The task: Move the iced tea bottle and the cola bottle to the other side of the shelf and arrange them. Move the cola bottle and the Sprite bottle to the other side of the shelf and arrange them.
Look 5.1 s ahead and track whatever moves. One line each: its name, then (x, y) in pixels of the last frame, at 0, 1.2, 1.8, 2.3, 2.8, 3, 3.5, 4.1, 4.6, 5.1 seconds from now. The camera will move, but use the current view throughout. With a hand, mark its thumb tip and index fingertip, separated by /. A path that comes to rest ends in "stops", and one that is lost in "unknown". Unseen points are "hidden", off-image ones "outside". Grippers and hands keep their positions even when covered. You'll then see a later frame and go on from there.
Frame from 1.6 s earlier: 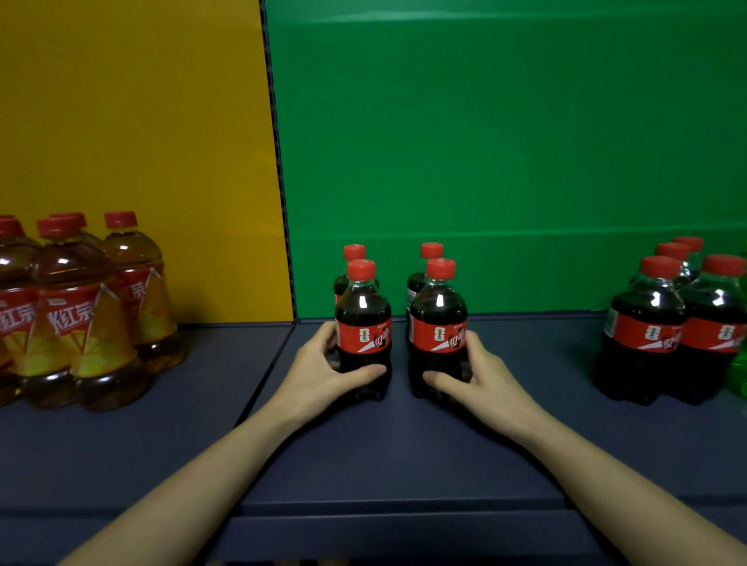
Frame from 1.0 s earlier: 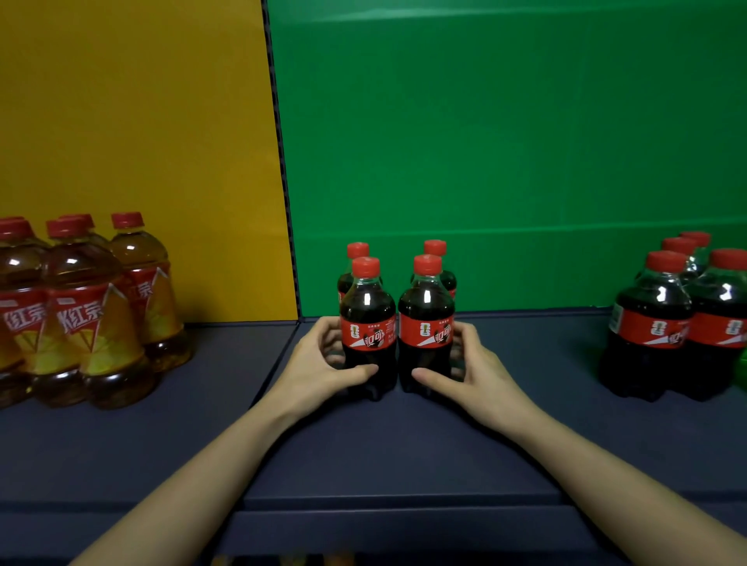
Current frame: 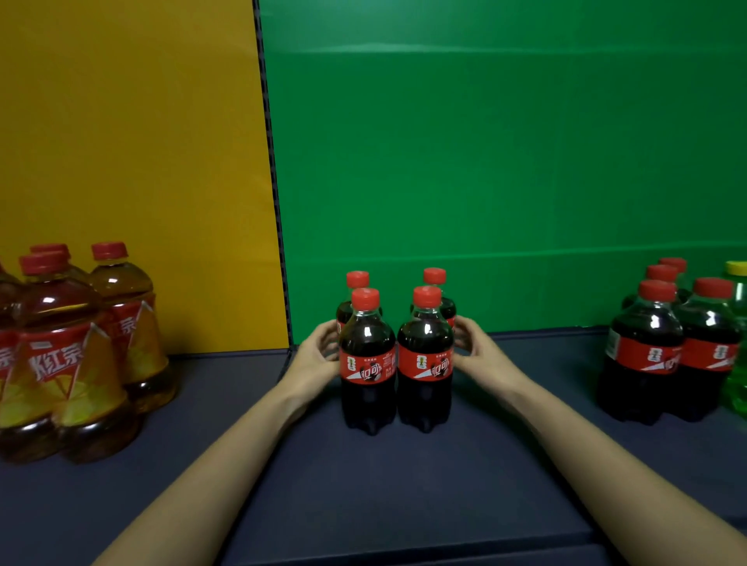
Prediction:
small cola bottle with red cap: (350, 319) (355, 414) (373, 399) (370, 387) stops
small cola bottle with red cap: (442, 313) (479, 410) (446, 398) (437, 385) (442, 381) stops
small cola bottle with red cap: (643, 351) (643, 351) (643, 351) (643, 351) (643, 351) (643, 351) (641, 349) (526, 357) (484, 345) (500, 340)
small cola bottle with red cap: (704, 349) (704, 349) (704, 349) (704, 349) (704, 349) (704, 349) (713, 347) (606, 353) (550, 342) (562, 336)
left hand: (360, 359)/(350, 321) (383, 472)/(358, 387) (393, 458)/(366, 387) (387, 436)/(360, 375) (488, 420)/(468, 422) (627, 417)/(597, 404) (678, 379)/(616, 339) (554, 386)/(504, 344) (505, 372)/(461, 335) (553, 372)/(529, 330)
right hand: (433, 354)/(442, 316) (466, 455)/(468, 378) (436, 452)/(449, 385) (428, 435)/(447, 375) (603, 401)/(601, 373) (722, 379)/(729, 342) (684, 387)/(707, 337) (578, 390)/(585, 344) (520, 376)/(538, 339) (625, 353)/(627, 331)

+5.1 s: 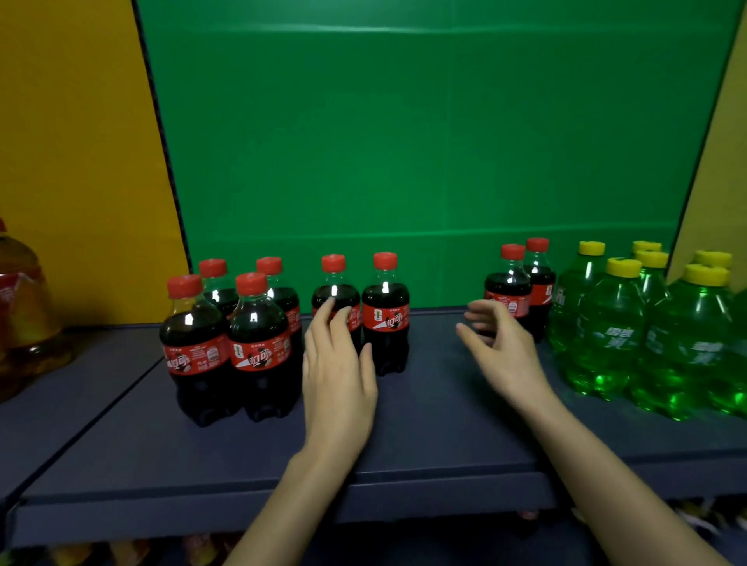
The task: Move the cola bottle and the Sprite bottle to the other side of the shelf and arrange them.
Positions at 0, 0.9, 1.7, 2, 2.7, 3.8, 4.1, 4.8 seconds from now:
small cola bottle with red cap: (508, 294) (473, 297) (451, 298) (462, 310) (393, 351) (338, 345) stops
small cola bottle with red cap: (538, 288) (531, 287) (502, 289) (509, 301) (469, 346) (397, 339) stops
left hand: (366, 340)/(350, 302) (490, 328)/(458, 300) (468, 322)/(435, 301) (479, 338)/(446, 312) (428, 390)/(386, 349) (366, 379)/(314, 341) (340, 397)/(326, 397) (628, 374)/(590, 334)
right hand: (457, 325)/(467, 305) (525, 297)/(548, 276) (473, 316)/(512, 301) (485, 332)/(517, 310) (437, 390)/(465, 351) (377, 382)/(405, 342) (442, 393)/(439, 377) (724, 374)/(738, 336)

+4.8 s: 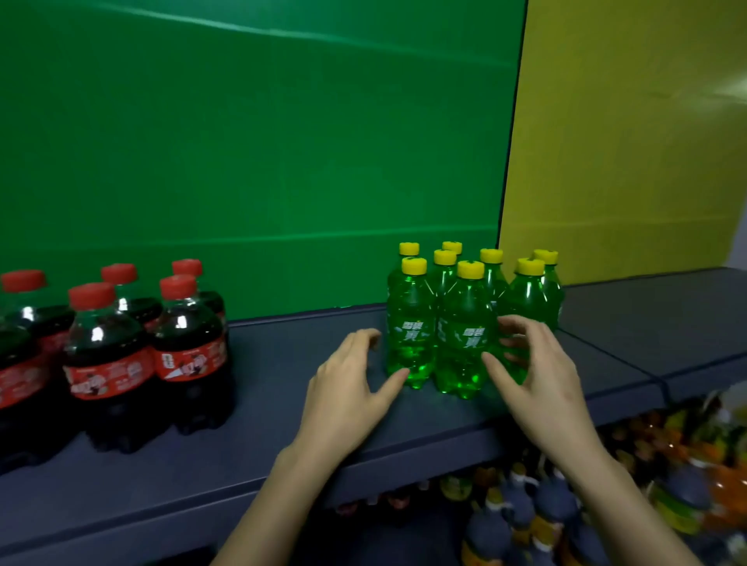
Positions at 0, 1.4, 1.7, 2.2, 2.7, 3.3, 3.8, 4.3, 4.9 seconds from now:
green Sprite bottle with yellow cap: (412, 324) (321, 305) (321, 303) (343, 286) stops
green Sprite bottle with yellow cap: (466, 330) (363, 301) (362, 300) (370, 288) stops
green Sprite bottle with yellow cap: (442, 287) (442, 287) (442, 287) (442, 287) (446, 307) (360, 329) (333, 332) (321, 335) (313, 336)
green Sprite bottle with yellow cap: (523, 315) (523, 315) (523, 315) (523, 315) (523, 325) (447, 327) (396, 325) (383, 325) (378, 327)
left hand: (409, 365)/(385, 330) (339, 333)/(297, 312) (339, 333)/(297, 310) (377, 327)/(363, 306) (469, 324)/(419, 291) (363, 363)/(353, 316) (347, 372)/(324, 329) (352, 372)/(320, 319) (338, 373)/(301, 334)
right hand: (482, 355)/(493, 321) (353, 330)/(380, 295) (353, 330)/(380, 294) (444, 345)/(438, 319) (505, 356)/(542, 309) (424, 365)/(461, 314) (377, 361)/(400, 315) (364, 364)/(385, 329) (369, 366)/(376, 323)

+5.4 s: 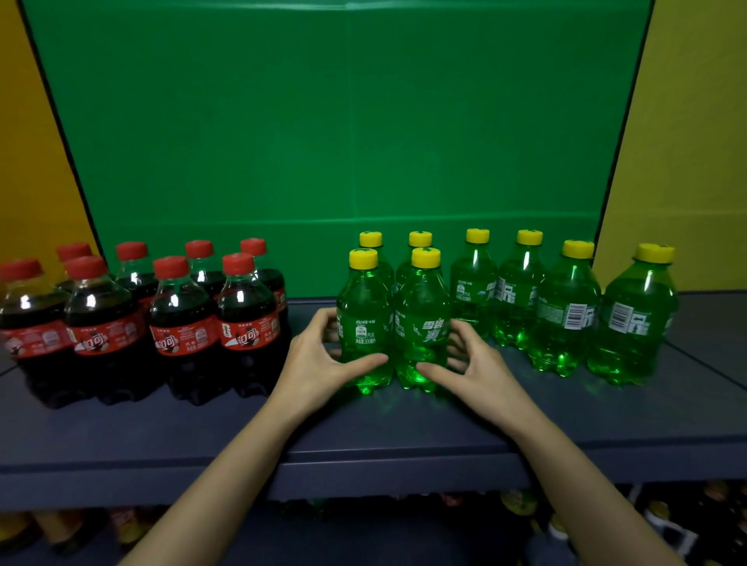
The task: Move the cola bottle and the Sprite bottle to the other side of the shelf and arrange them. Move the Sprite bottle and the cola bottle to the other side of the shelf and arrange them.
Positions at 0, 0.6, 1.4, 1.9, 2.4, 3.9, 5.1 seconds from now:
green Sprite bottle with yellow cap: (474, 284) (474, 284) (474, 284) (474, 284) (474, 284) (509, 289) (662, 272)
green Sprite bottle with yellow cap: (521, 288) (521, 288) (521, 288) (521, 288) (521, 288) (525, 289) (585, 273)
left hand: (385, 358)/(356, 315) (372, 358)/(349, 315) (375, 358)/(358, 318) (376, 351)/(359, 313) (452, 350)/(450, 349) (492, 319)/(450, 294) (588, 325)/(559, 294)
right hand: (415, 362)/(432, 312) (415, 363)/(435, 314) (417, 361)/(440, 313) (418, 360)/(444, 312) (508, 342)/(520, 304) (505, 322)/(531, 291) (685, 347)/(713, 313)

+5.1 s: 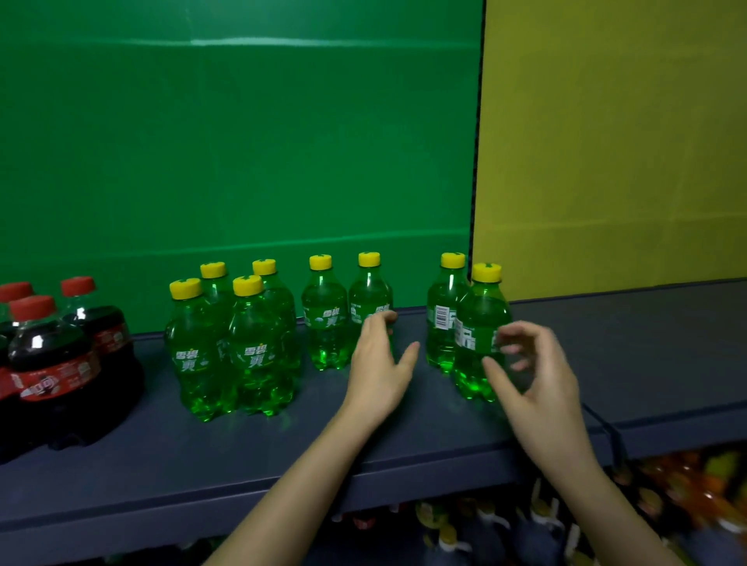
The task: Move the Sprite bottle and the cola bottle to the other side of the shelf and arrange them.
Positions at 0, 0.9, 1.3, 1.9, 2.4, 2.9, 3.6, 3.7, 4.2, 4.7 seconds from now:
green Sprite bottle with yellow cap: (447, 312) (399, 332) (387, 334) (354, 341) (345, 341) (330, 341) (323, 339) (323, 337) (255, 345) (253, 342)
green Sprite bottle with yellow cap: (482, 331) (488, 331) (444, 332) (413, 335) (408, 336) (384, 333) (377, 331) stops
left hand: (417, 342)/(396, 313) (414, 364)/(371, 311) (416, 365)/(375, 323) (379, 370)/(331, 329) (363, 377)/(322, 336) (342, 371)/(298, 333) (329, 372)/(293, 332) (309, 378)/(285, 347) (262, 370)/(168, 314) (231, 356)/(158, 314)
right hand: (480, 358)/(494, 326) (461, 367)/(499, 332) (432, 367)/(448, 340) (396, 377)/(420, 345) (392, 374)/(415, 335) (367, 370)/(397, 333) (360, 367)/(391, 329) (365, 364)/(395, 325) (332, 362)/(395, 308) (326, 358)/(395, 305)

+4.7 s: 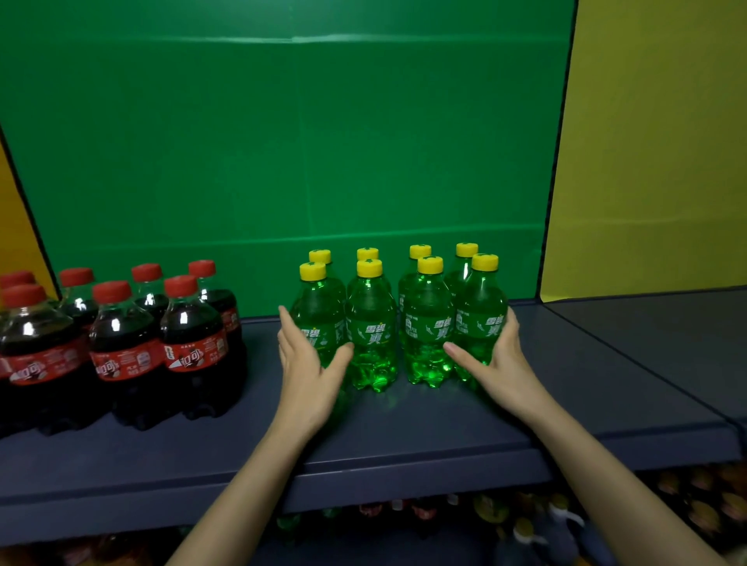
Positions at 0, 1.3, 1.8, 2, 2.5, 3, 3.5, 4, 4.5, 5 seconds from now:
small cola bottle with red cap: (16, 292) (16, 292) (16, 292) (16, 292) (16, 292) (16, 292) (16, 292) (7, 318) outside outside
small cola bottle with red cap: (42, 359) (42, 359) (42, 359) (42, 359) (42, 359) (49, 360) (58, 359) (51, 359) (34, 361) (34, 361)
small cola bottle with red cap: (151, 303) (151, 303) (151, 303) (151, 303) (151, 303) (151, 303) (151, 303) (131, 308) (104, 310) (104, 310)
small cola bottle with red cap: (217, 310) (217, 310) (217, 310) (217, 310) (217, 310) (217, 310) (217, 310) (183, 304) (144, 309) (144, 309)
small cola bottle with red cap: (126, 355) (126, 355) (126, 355) (126, 355) (126, 355) (133, 356) (135, 355) (121, 356) (83, 359) (83, 359)
small cola bottle with red cap: (194, 348) (194, 348) (194, 348) (194, 348) (194, 348) (189, 350) (171, 351) (180, 349) (147, 353) (147, 353)
left hand: (351, 338)/(283, 297) (291, 289)/(335, 300) (223, 372)/(224, 382) (121, 394)/(124, 407) outside (19, 397)/outside outside outside/(17, 321) outside outside
right hand: (444, 343)/(498, 295) (512, 277)/(482, 290) (414, 365)/(407, 365) (323, 384)/(314, 382) (167, 383)/(223, 324) (138, 388)/(212, 323) (167, 328)/(230, 314) (218, 300)/(196, 310) (217, 341)/(212, 345) outside

